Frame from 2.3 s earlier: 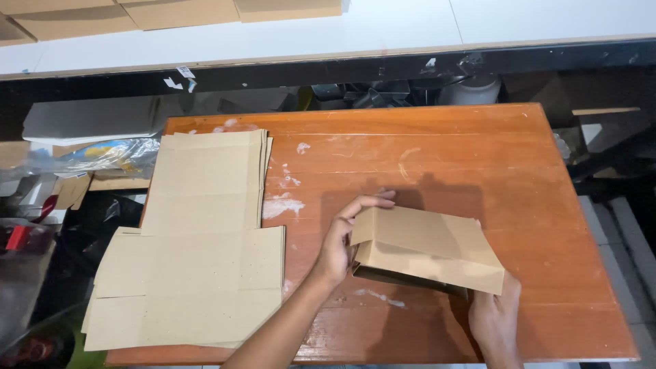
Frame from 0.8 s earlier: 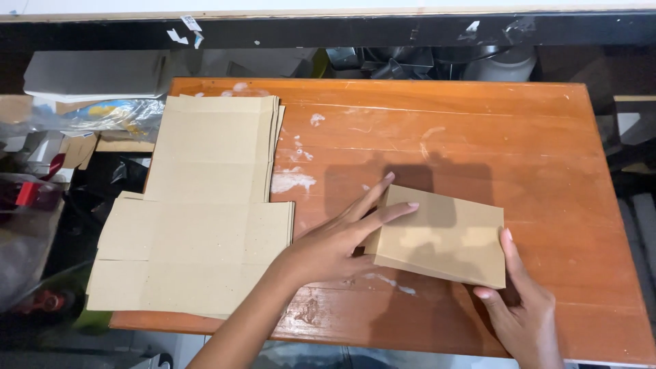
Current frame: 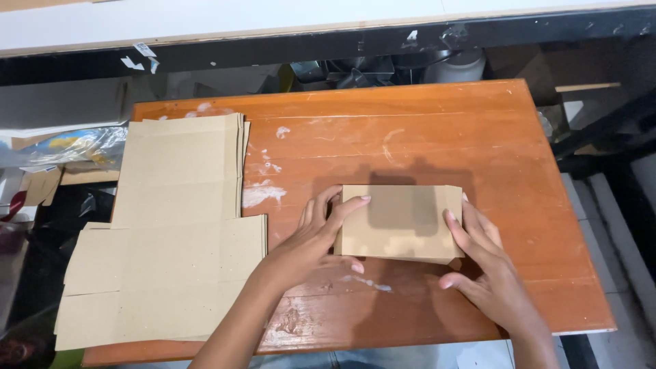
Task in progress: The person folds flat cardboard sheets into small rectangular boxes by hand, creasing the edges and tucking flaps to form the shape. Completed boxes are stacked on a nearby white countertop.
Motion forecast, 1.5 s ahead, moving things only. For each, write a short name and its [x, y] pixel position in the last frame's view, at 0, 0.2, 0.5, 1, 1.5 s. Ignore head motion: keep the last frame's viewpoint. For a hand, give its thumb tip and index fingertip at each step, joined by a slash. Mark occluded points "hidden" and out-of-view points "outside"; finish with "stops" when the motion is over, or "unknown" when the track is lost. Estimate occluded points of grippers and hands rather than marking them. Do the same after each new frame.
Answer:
brown cardboard box: [401, 222] [392, 223] [392, 229] [393, 222] [386, 218]
left hand: [365, 266]/[367, 202] [370, 264]/[361, 190] [366, 298]/[345, 183] [375, 283]/[380, 200] [372, 269]/[368, 194]
right hand: [442, 281]/[445, 214] [435, 274]/[443, 209] [475, 280]/[483, 193] [413, 267]/[409, 182] [423, 274]/[411, 179]

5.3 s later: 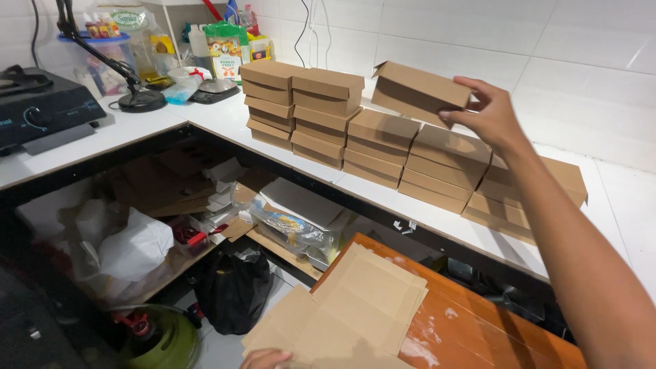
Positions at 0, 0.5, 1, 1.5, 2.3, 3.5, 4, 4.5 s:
brown cardboard box: [420, 94] outside outside outside outside outside outside outside
left hand: [280, 367]/[289, 354] outside/[407, 333] outside/[402, 349] outside/[388, 337] outside outside outside outside
right hand: [440, 116]/[454, 79] outside/[436, 339] outside outside outside outside outside outside

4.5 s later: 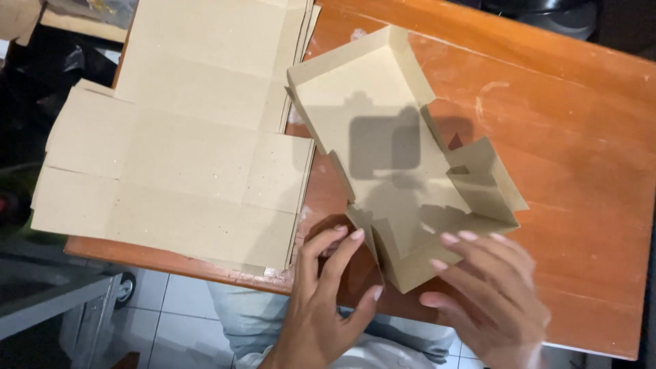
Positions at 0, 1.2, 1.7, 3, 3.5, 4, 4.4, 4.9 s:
brown cardboard box: [400, 169] [413, 144] [427, 159] [482, 219] [472, 224] [485, 236] [457, 223] [450, 214]
left hand: [375, 284]/[358, 233] [384, 251]/[356, 215] [388, 270]/[338, 138] [406, 260]/[384, 159] [377, 221]/[402, 177] [401, 306]/[421, 229] [372, 251]/[392, 213] [358, 240]/[396, 204]
right hand: [419, 294]/[437, 265] [471, 159]/[451, 120] [500, 202]/[475, 133] [529, 228]/[526, 163] [523, 212]/[526, 178] [528, 215]/[528, 173] [514, 228]/[520, 172] [498, 278]/[510, 208]

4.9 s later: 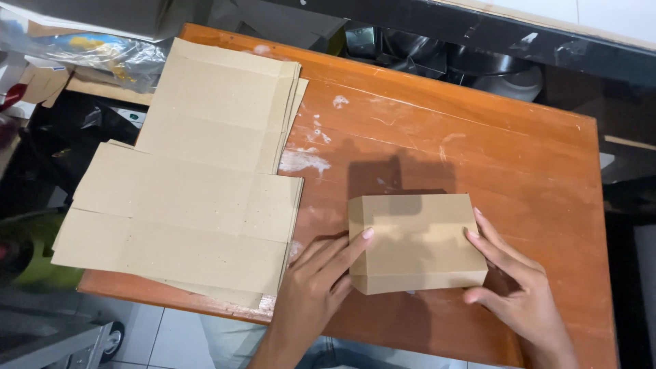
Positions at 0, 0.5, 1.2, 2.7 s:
brown cardboard box: [418, 242] [413, 238] [415, 225] [383, 200]
left hand: [341, 268]/[369, 232] [345, 269]/[364, 233] [351, 262]/[354, 222] [318, 225]/[319, 223]
right hand: [466, 299]/[470, 236] [457, 280]/[479, 238] [448, 267]/[474, 234] [404, 249]/[408, 175]

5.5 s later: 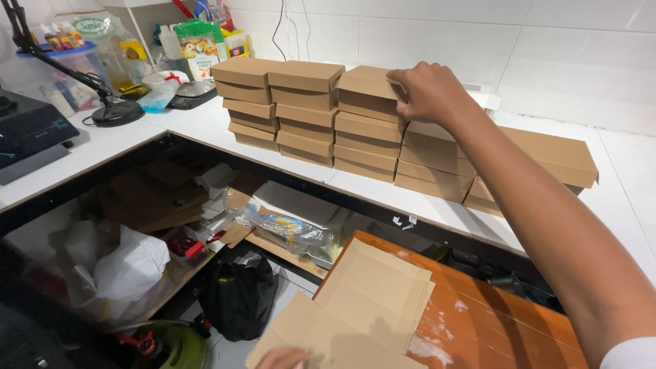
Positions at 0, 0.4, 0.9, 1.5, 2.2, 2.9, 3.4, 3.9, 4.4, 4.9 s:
left hand: outside/[307, 360] [359, 108]/[365, 71] [335, 87]/[351, 69] [345, 101]/[345, 75] [335, 96]/[343, 75] [344, 93]/[343, 76] [343, 90]/[344, 75] [331, 86]/[329, 71] [356, 89]/[356, 71] [396, 99]/[396, 79]
right hand: [403, 104]/[391, 79] [398, 106]/[391, 94] [403, 94]/[389, 68] [412, 105]/[407, 79] [417, 100]/[408, 84] [413, 102]/[412, 83] [411, 94]/[413, 80] [402, 97]/[404, 82] [439, 53]/[430, 68] [402, 64]/[396, 68]

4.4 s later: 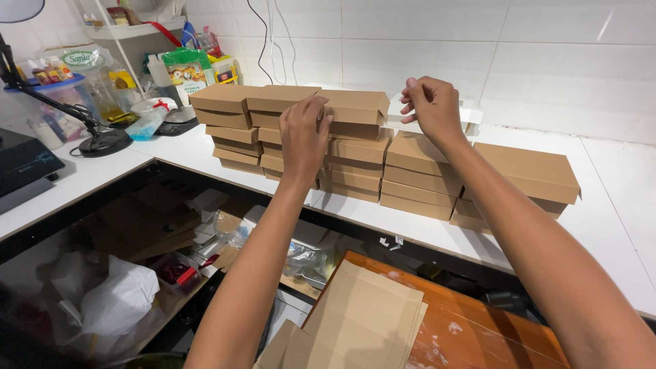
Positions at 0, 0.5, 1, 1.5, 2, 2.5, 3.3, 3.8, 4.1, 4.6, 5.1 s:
flat die-cut cardboard sheet: [351, 337] [351, 337] [351, 337] [351, 337] [349, 352] outside outside outside outside outside outside
left hand: [330, 118]/[328, 100] [371, 126]/[370, 106] [372, 128]/[364, 113] [373, 136]/[363, 104] outside outside outside outside outside outside outside
right hand: [409, 80]/[402, 94] [377, 89]/[373, 93] [380, 80]/[374, 94] [407, 62]/[389, 77] outside outside outside outside outside outside outside

